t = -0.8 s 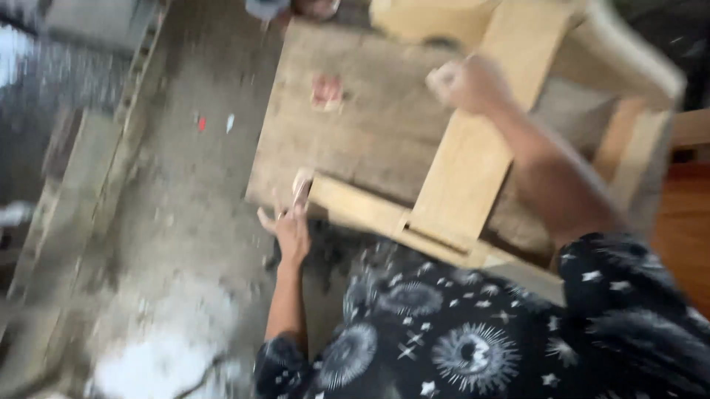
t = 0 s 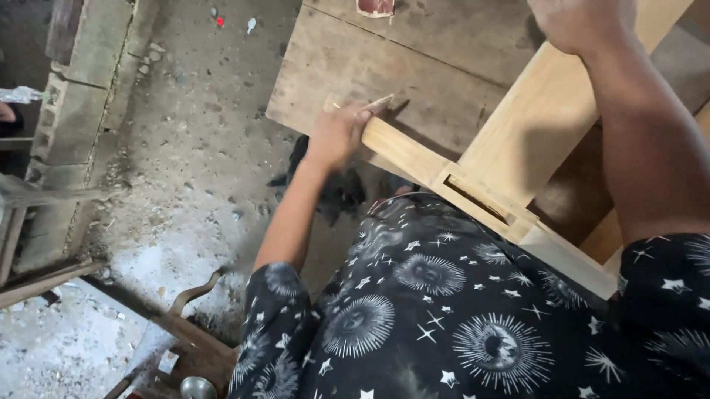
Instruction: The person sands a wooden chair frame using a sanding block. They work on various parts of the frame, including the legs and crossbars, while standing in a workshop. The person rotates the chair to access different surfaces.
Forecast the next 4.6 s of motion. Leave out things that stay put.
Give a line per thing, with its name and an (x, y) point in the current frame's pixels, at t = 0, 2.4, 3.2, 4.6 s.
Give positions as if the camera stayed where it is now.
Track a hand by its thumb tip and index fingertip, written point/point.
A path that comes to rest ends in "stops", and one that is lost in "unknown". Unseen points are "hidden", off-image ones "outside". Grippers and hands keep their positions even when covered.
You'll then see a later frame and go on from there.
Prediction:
reddish sandpaper sanding block: (372, 107) (436, 147) (353, 123) (399, 152)
left hand: (375, 138)/(381, 115) (416, 173)/(437, 155) (348, 141)/(349, 118) (391, 174)/(405, 155)
right hand: outside/(565, 13) outside/(538, 9) outside/(566, 1) outside

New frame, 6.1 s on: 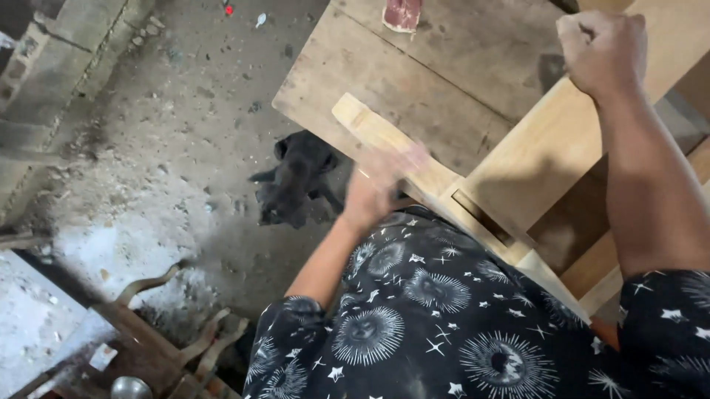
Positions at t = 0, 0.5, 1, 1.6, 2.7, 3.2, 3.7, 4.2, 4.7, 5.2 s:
wooden chair frame: (566, 127) (576, 116) (578, 125) (582, 121) (580, 130) (572, 128) (630, 124) (612, 133) (633, 132) (667, 139)
reddish sandpaper sanding block: (407, 158) (352, 86) (352, 91) (349, 97) (351, 98) (337, 145) (553, 195) (551, 262) (549, 282) (566, 299)
left hand: (396, 186)/(396, 153) (352, 108)/(357, 91) (347, 110)/(365, 87) (346, 115)/(355, 130) (342, 114)/(363, 104) (322, 147)/(334, 132) (514, 175)/(510, 161) (579, 167)/(595, 92) (589, 151)/(588, 99) (646, 159)/(667, 98)
right hand: (570, 19)/(594, 51) (577, 14)/(571, 23) (569, 23)/(567, 37) (569, 22)/(569, 50) (565, 27)/(563, 38) (574, 27)/(576, 41) (555, 202)/(551, 185) (548, 292)/(561, 283) (530, 302)/(551, 287) (536, 305)/(557, 293)

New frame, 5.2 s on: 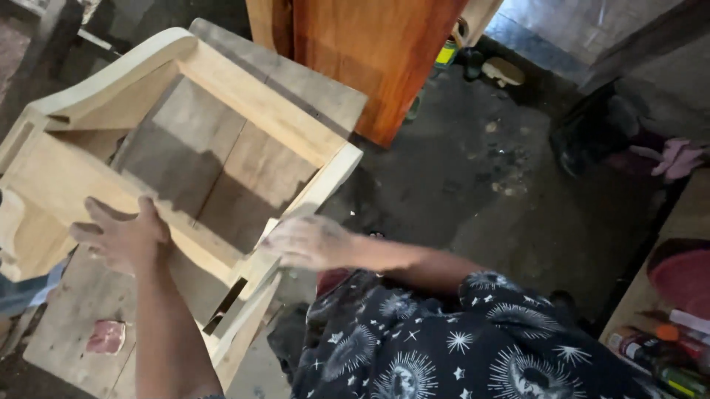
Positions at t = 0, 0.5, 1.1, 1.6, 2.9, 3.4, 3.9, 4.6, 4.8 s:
wooden chair frame: (117, 199) (109, 193) (116, 202) (106, 199) (108, 197) (109, 201) (101, 201) (102, 215) (92, 218)
reddish sandpaper sanding block: (272, 236) (272, 236) (332, 176) (304, 196) (323, 194) (334, 160) (353, 163) (241, 270) (313, 191)
right hand: (280, 263)/(268, 246) (276, 249)/(266, 250) (326, 192)/(311, 187) (312, 209)/(295, 207) (316, 212)/(310, 199) (319, 180)/(311, 175) (344, 170)/(337, 161) (255, 307)/(239, 307) (316, 214)/(304, 203)

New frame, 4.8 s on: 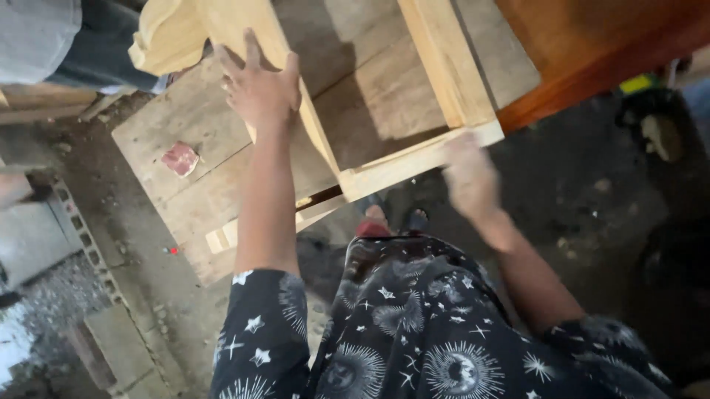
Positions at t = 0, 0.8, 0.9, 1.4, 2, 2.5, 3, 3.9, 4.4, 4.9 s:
wooden chair frame: (250, 44) (265, 33) (260, 29) (261, 50) (266, 80) (261, 93) (273, 77) (252, 37) (257, 59) (257, 70)
reddish sandpaper sanding block: (459, 146) (454, 137) (383, 158) (493, 123) (494, 96) (443, 11) (478, 44) (420, 174) (433, 180) (470, 117)
left hand: (290, 53)/(244, 30) (303, 62)/(253, 26) (302, 62)/(255, 26) (363, 141)/(337, 102) (417, 156)/(408, 130) (304, 185)/(277, 219) (266, 186)/(246, 218) (161, 140)/(153, 133) (417, 132)/(391, 106) (426, 185)/(410, 135)
right hand: (447, 170)/(441, 152) (421, 161)/(417, 141) (368, 187)/(361, 165) (477, 143)/(467, 128) (492, 98)/(483, 82) (413, 35)/outside (439, 74)/(474, 24) (372, 163)/(416, 168) (408, 173)/(438, 165) (468, 121)/(463, 103)

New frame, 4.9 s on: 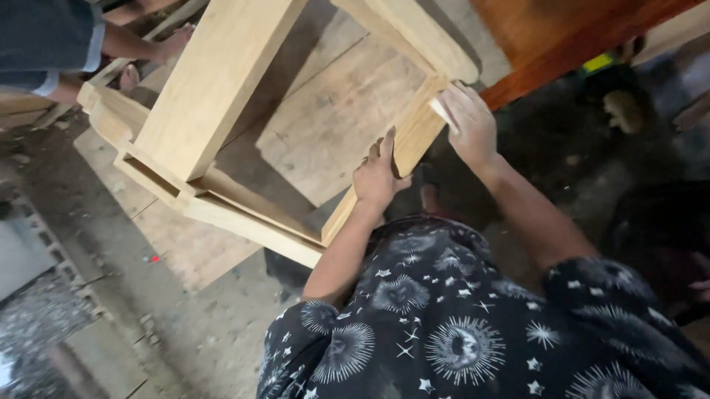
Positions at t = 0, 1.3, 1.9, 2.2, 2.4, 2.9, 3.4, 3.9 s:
wooden chair frame: (227, 72) (217, 72) (274, 65) (255, 40) (243, 14) outside outside (304, 4)
reddish sandpaper sanding block: (446, 109) outside (313, 3) outside outside outside outside (355, 52)
left hand: (408, 179)/(389, 130) (307, 247)/(285, 261) (286, 231)/(259, 234) (270, 230)/(240, 232) (222, 209)/(195, 199) (158, 138)/(149, 138) (289, 165)/(248, 191) (372, 189)/(338, 166)
right hand: (445, 113)/(438, 95) outside (349, 72)/outside (369, 45)/outside (350, 36)/outside (284, 12)/outside (277, 3)/outside (361, 66)/(353, 58)

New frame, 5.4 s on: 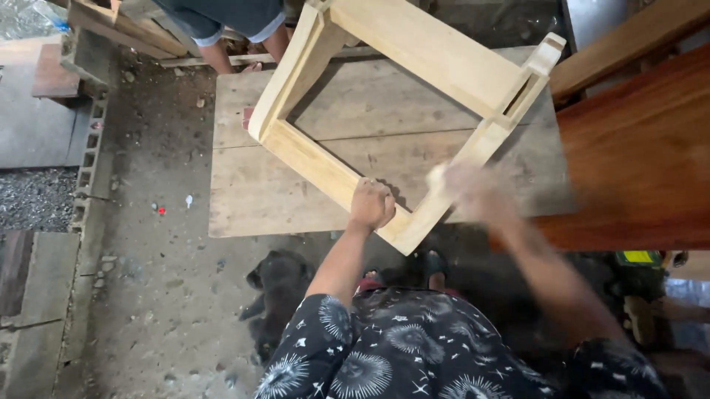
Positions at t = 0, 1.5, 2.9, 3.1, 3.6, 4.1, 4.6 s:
wooden chair frame: (422, 50) (418, 45) (343, 168) (341, 170) (332, 173) (336, 171) (413, 50)
reddish sandpaper sanding block: (443, 180) (430, 216) (432, 190) (426, 222) (466, 169) (483, 136) (449, 175)
left hand: (393, 196)/(386, 199) (386, 195)/(388, 197) (385, 195)/(385, 195) (383, 191)/(384, 191) (381, 187)/(381, 193) stops
right hand: (436, 202)/(429, 187) (431, 231)/(424, 225) (415, 232)/(404, 226) (433, 234)/(423, 223) (457, 189)/(455, 176) (481, 156)/(476, 143) (458, 185)/(447, 182)

